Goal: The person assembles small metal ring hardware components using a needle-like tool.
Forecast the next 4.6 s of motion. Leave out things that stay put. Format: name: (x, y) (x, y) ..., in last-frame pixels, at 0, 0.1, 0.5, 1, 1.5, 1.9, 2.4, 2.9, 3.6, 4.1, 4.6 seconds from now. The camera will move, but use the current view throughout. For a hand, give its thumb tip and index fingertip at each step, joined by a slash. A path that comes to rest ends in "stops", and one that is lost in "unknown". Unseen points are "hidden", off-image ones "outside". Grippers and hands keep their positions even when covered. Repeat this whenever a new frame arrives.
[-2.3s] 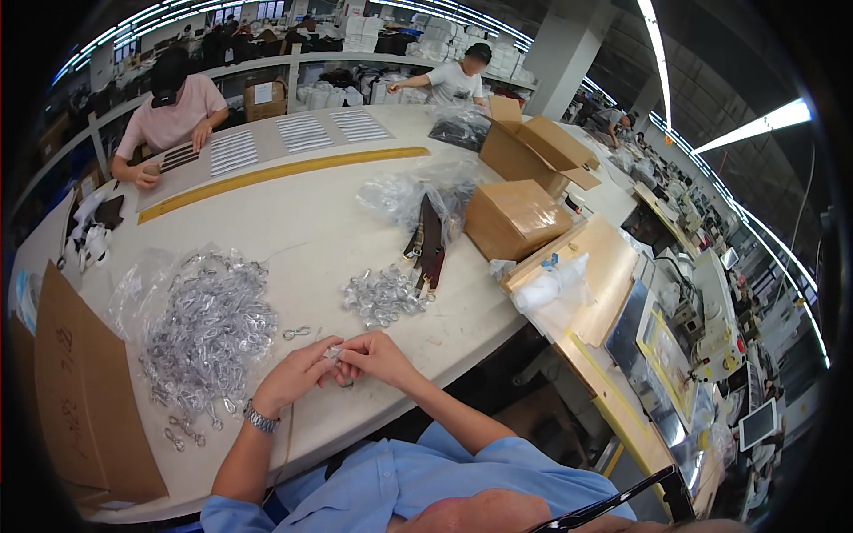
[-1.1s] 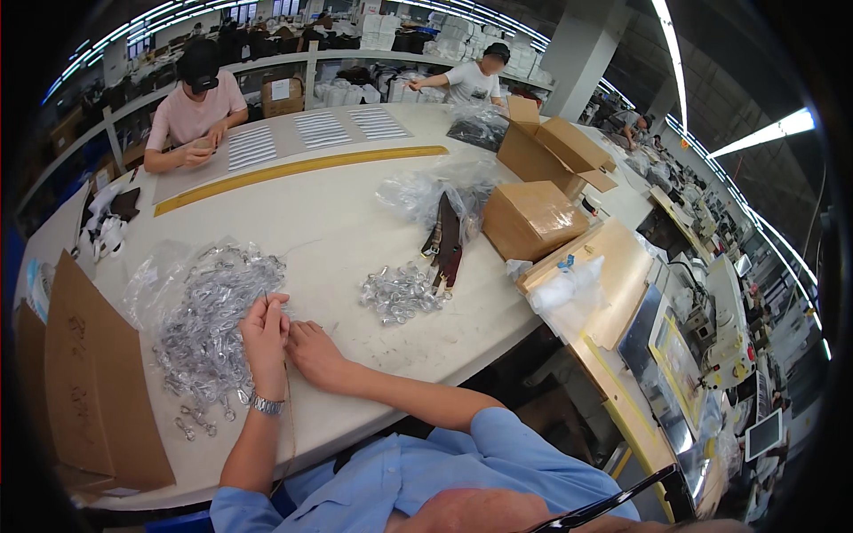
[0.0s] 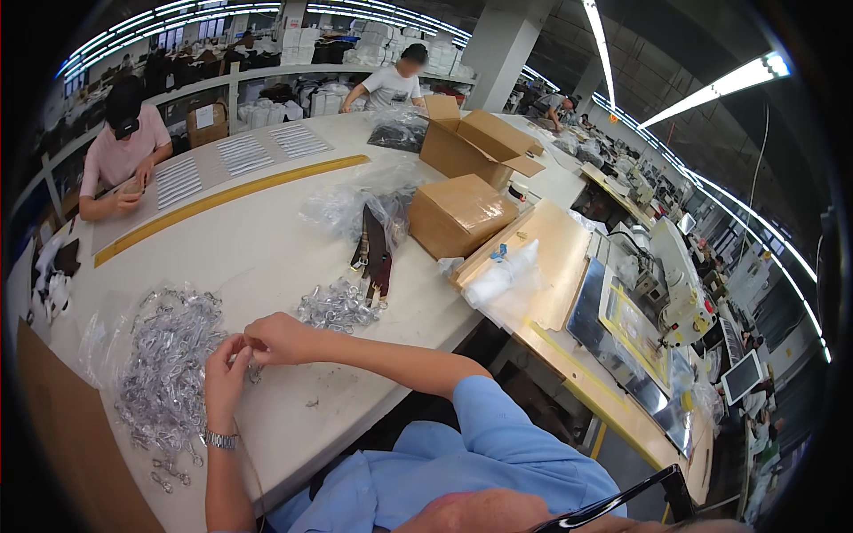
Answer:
needle-like tool with yellow cord: (234, 350) (236, 351) (235, 353) (219, 356) (249, 355) (261, 359) (242, 356) (239, 357) (242, 357) (264, 363) (269, 364)
metal snap hook: (249, 346) (253, 347) (255, 365) (270, 340) (276, 350) (282, 356) (257, 346) (274, 347) (276, 351) stops
small clear plastic bag: hidden hidden (255, 362) (267, 343) (274, 346) (285, 337) (290, 338) (287, 341) (288, 346) (280, 345) (281, 346)
left hand: (244, 347)/(244, 338) (251, 350)/(254, 345) (251, 355)/(253, 357) (232, 349)/(225, 339) (264, 351)/(271, 356) (279, 359)/(285, 367) (267, 350)/(274, 356) (259, 346)/(269, 345) (261, 349)/(270, 351) (273, 356)/(271, 341) (279, 355)/(283, 338)
right hand: (258, 353)/(259, 346) (260, 353)/(263, 347) (257, 349)/(258, 349) (279, 322)/(280, 325) (279, 333)/(277, 339) (284, 311)/(287, 322) (299, 320)/(286, 329) (298, 322)/(287, 337) (295, 326)/(283, 343) (292, 334)/(275, 341) (286, 350)/(271, 358)

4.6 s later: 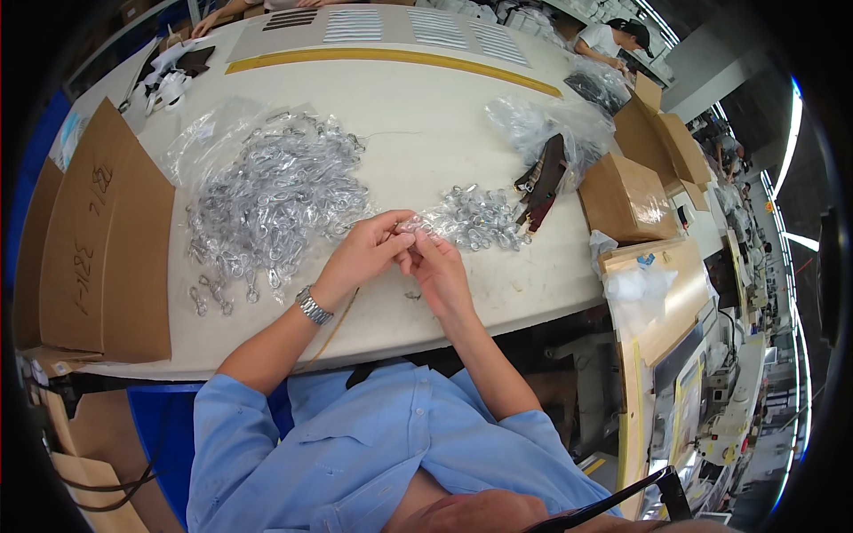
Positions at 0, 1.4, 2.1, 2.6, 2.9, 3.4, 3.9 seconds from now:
needle-like tool with yellow cord: (392, 235) (376, 228) (415, 239) (340, 182) (316, 171) (313, 163) (337, 187)
metal snap hook: (414, 229) (425, 250) (419, 246) hidden hidden hidden hidden
small clear plastic bag: (416, 224) (416, 243) (420, 243) hidden hidden hidden hidden
left hand: (410, 232)/(421, 217) (390, 240)/(399, 227) (408, 245)/(418, 238) (350, 178)/(364, 185) (327, 166)/(344, 171) (325, 157)/(340, 160) (353, 189)/(361, 186)
right hand: (420, 231)/(397, 229) (429, 251)/(418, 264) (418, 252)/(405, 265) (412, 248)/(401, 231) (363, 226)/(361, 218) (361, 225)/(363, 219) (375, 210)/(373, 214)

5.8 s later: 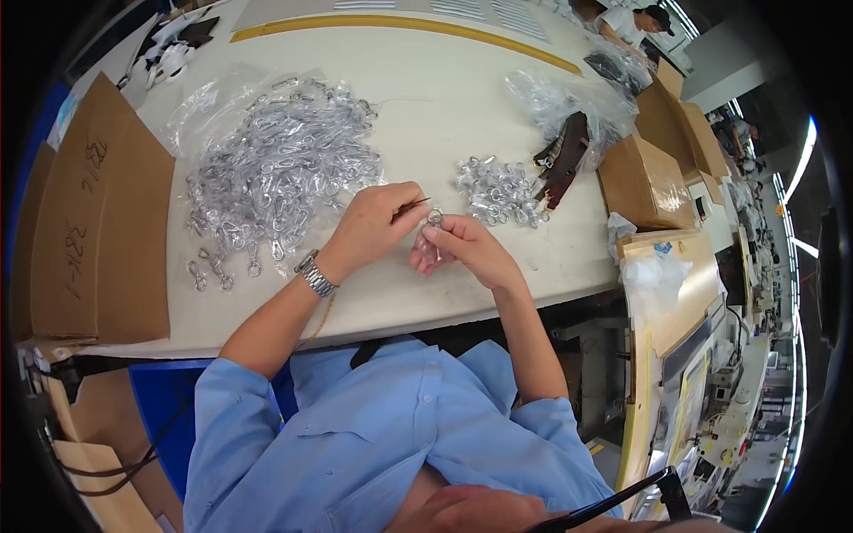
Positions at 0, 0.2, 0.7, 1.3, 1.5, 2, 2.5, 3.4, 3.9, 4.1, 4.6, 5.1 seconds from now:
needle-like tool with yellow cord: (412, 205) (382, 188) (407, 209) (404, 212) (395, 196) (376, 187) (400, 207) (430, 205) (391, 204) (406, 220) (422, 219) (350, 152)
metal snap hook: (433, 223) (433, 215) (428, 203) (425, 219) (426, 203) (413, 204) (431, 207) (424, 217) (419, 222) (423, 229) (422, 228) hidden
small clear plastic bag: (429, 235) (428, 211) (425, 196) (433, 205) (446, 201) (432, 207) (434, 205) (420, 206) (413, 207) (423, 220) (422, 225) hidden
left hand: (425, 210)/(413, 209) (408, 197)/(399, 210) (430, 217)/(432, 227) (428, 228)/(427, 231) (420, 209)/(422, 209) (403, 189)/(409, 193) (419, 212)/(414, 216) (432, 215)/(424, 214) (395, 196)/(398, 202) (416, 222)/(434, 224) (413, 228)/(423, 222) (359, 153)/(371, 155)
right hand: (423, 225)/(416, 240) (429, 205)/(415, 223) (443, 179)/(414, 190) (452, 196)/(435, 199) (465, 191)/(445, 194) (456, 195)/(437, 199) (451, 203)/(433, 199) (431, 232)/(424, 234) (424, 232)/(420, 247) (429, 234)/(423, 250) (420, 235)/(412, 249) (417, 203)/(414, 196)

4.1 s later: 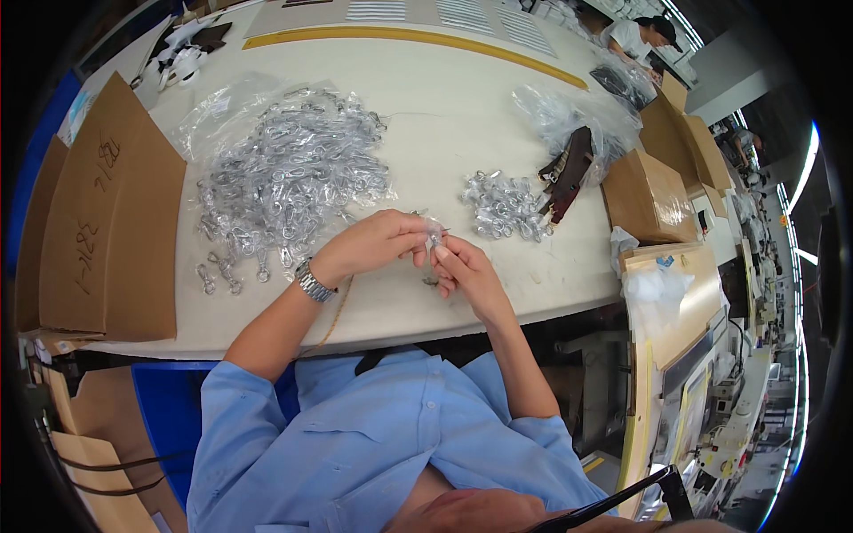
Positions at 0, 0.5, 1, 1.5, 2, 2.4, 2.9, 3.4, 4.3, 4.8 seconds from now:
needle-like tool with yellow cord: (417, 232) (433, 232) (364, 164) (329, 141) (349, 154) (368, 188) (383, 208) (403, 230) (400, 206) (411, 205)
metal snap hook: hidden hidden hidden hidden (371, 198) (390, 208) (400, 229) (423, 251) (445, 226) (441, 210)
small clear plastic bag: hidden hidden hidden hidden (369, 195) (382, 209) (400, 229) (423, 251) (441, 219) (443, 199)
left hand: (427, 235)/(444, 237) (424, 240)/(433, 235) (373, 166)/(384, 168) (342, 141)/(357, 141) (361, 152)/(370, 153) (389, 194)/(384, 200) (404, 216)/(399, 221) (418, 238)/(399, 245) (422, 210)/(417, 212) (432, 219)/(434, 230)
right hand: (439, 247)/(432, 262) (430, 247)/(421, 261) (428, 216)/(425, 209) (365, 217)/(372, 201) (377, 217)/(384, 211) (403, 218)/(408, 224) (408, 237)/(411, 237) (421, 268)/(419, 270) (444, 210)/(428, 217) (461, 191)/(432, 195)

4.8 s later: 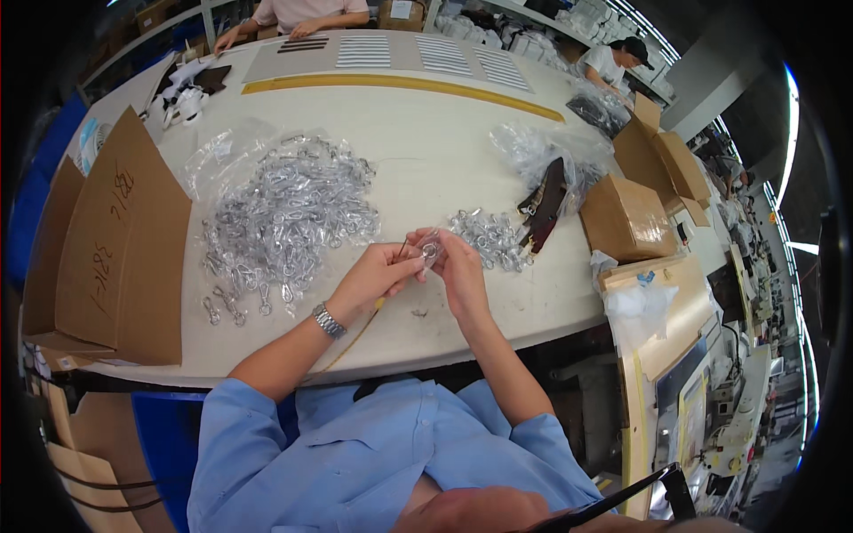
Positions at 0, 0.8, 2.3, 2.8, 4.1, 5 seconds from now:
needle-like tool with yellow cord: (401, 251) (387, 245) (399, 252) (391, 261) (412, 280) (306, 193)
metal snap hook: (428, 253) (415, 246) (417, 277) (410, 286) (429, 279) hidden
small clear plastic bag: (429, 244) (438, 248) (412, 255) (405, 268) (428, 277) hidden
left hand: (420, 262)/(422, 272) (413, 253)/(412, 261) (414, 266)/(420, 265) (412, 276)/(410, 276) (423, 280)/(441, 276) (319, 187)/(332, 184)
right hand: (445, 236)/(419, 241) (459, 240)/(439, 240) (422, 273)/(413, 284) (413, 281)/(405, 295) (437, 277)/(427, 291) (366, 248)/(371, 237)

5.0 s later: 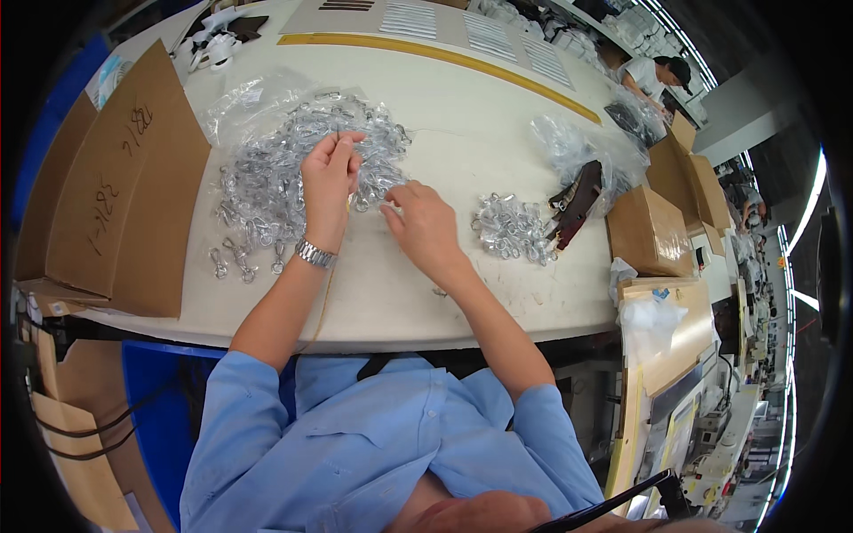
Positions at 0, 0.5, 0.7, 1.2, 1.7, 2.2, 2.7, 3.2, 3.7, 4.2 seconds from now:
needle-like tool with yellow cord: (335, 145) (357, 160) (400, 195) (404, 187) (419, 217) (426, 221) (428, 221) (404, 204) (398, 204) (410, 212)
metal snap hook: hidden (387, 199) (424, 207) (443, 219) (452, 228) (457, 230) (451, 226) (443, 211) (434, 213) (441, 217)
small clear plastic bag: hidden (384, 197) (423, 206) (439, 210) (451, 222) (458, 223) (446, 219) (468, 219) (459, 221) (459, 222)
left hand: (350, 141)/(364, 140) (376, 157)/(381, 152) (412, 204)/(413, 195) (427, 196)/(422, 210) (444, 225)/(447, 237) (451, 237)/(452, 239) (451, 233)/(452, 241) (439, 210)/(442, 218) (429, 207)/(436, 211) (437, 215)/(439, 215)
right hand: (390, 212)/(397, 202) (402, 210)/(401, 209) (437, 211)/(432, 218) (462, 224)/(456, 235) (470, 214)/(467, 227) (476, 207)/(465, 218) (471, 214)/(451, 215) (495, 211)/(470, 213) (485, 212)/(461, 212) (483, 217)/(460, 213)

